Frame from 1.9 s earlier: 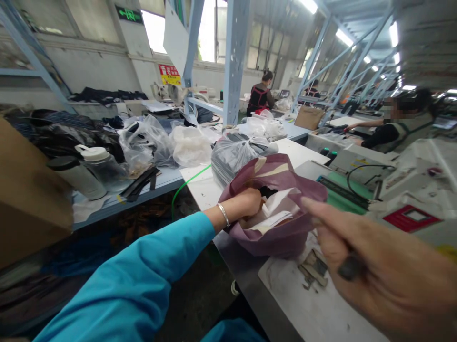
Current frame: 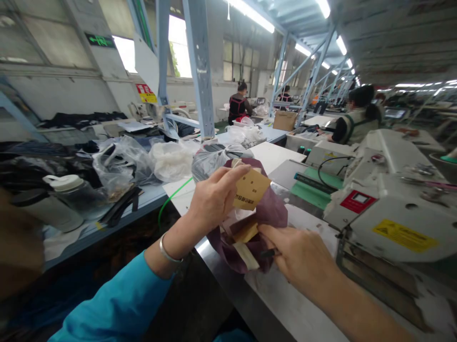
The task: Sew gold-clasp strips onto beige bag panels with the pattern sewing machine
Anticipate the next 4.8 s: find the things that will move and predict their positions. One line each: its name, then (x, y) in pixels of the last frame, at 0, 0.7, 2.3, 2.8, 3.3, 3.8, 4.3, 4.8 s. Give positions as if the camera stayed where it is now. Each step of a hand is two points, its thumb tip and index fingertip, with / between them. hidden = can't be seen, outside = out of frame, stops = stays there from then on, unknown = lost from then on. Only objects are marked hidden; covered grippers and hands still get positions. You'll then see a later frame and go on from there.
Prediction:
purple fabric tote bag: (246, 223) (245, 212) (263, 208) stops
black and silver pen: (270, 254) (254, 215) hidden outside outside outside outside outside
small notebook with white grid pages: (245, 231) (245, 231) (352, 320) (316, 304) (304, 300) (311, 302) (301, 298) (299, 298)
small notebook with yellow-brown cover: (248, 187) (237, 191) (227, 193) stops
left hand: (232, 181)/(245, 169) (229, 199)/(239, 190) (359, 336)/outside (302, 307)/(286, 305) (273, 281)/(265, 271) (306, 330)/(324, 314) outside/(341, 338) outside/(342, 340)
right hand: (273, 240)/(263, 237) (261, 214)/(252, 216) unknown

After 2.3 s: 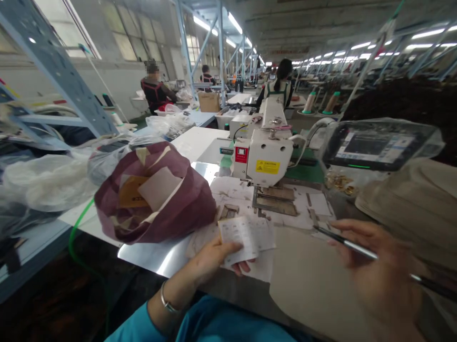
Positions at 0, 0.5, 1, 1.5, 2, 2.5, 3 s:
black and silver pen: hidden (280, 266) (248, 277) (253, 272) (287, 226) (282, 232) (282, 232)
small notebook with white grid pages: (246, 237) (234, 240) (232, 243) stops
left hand: (245, 243)/(249, 252) (221, 249)/(216, 255) (205, 245)/(201, 241) (230, 262)/(240, 244) (255, 276)/(255, 251) stops

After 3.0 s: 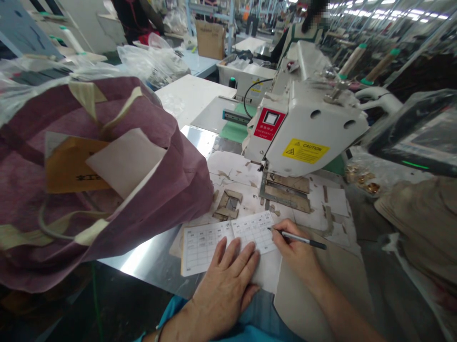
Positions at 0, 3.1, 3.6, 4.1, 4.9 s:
black and silver pen: (298, 237) (313, 252) (312, 251) stops
right hand: (274, 231)/(274, 236) (293, 228)/(286, 226) stops

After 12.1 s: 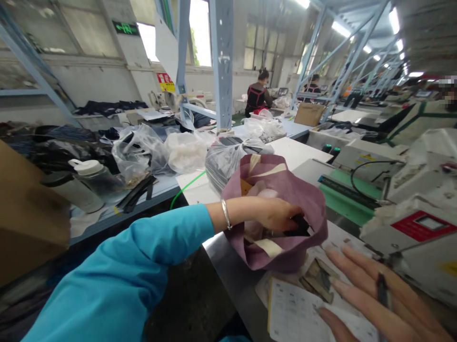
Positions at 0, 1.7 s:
purple fabric tote bag: (273, 211) (266, 225)
left hand: (294, 225)/(300, 221) (255, 253)/(242, 257)

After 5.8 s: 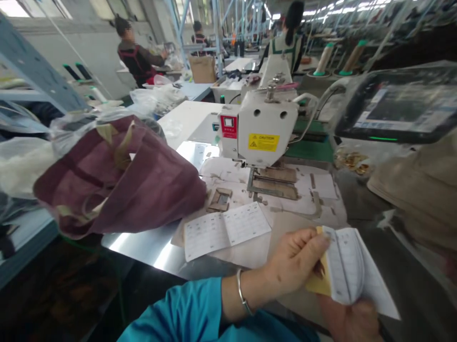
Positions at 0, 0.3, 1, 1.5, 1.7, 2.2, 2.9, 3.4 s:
black and silver pen: hidden hidden outside (387, 285) (409, 295) (336, 277) (392, 308) (395, 311)
small notebook with yellow-brown cover: (346, 268) (346, 263) (307, 244) (333, 245) (319, 244) (305, 242) (301, 237) (303, 237)
left hand: (332, 237)/(323, 260) (321, 234)/(314, 257) (301, 226)/(286, 233) (317, 223)/(311, 239) (290, 220)/(284, 232) (270, 223)/(273, 218) (324, 263)/(318, 241) (326, 267)/(320, 244)
right hand: (306, 253)/(308, 235) (317, 275)/(314, 248) (381, 282)/(421, 252) (365, 259)/(372, 239) (385, 266)/(403, 251) (319, 265)/(341, 248) (371, 277)/(384, 277) (374, 275)/(387, 275)

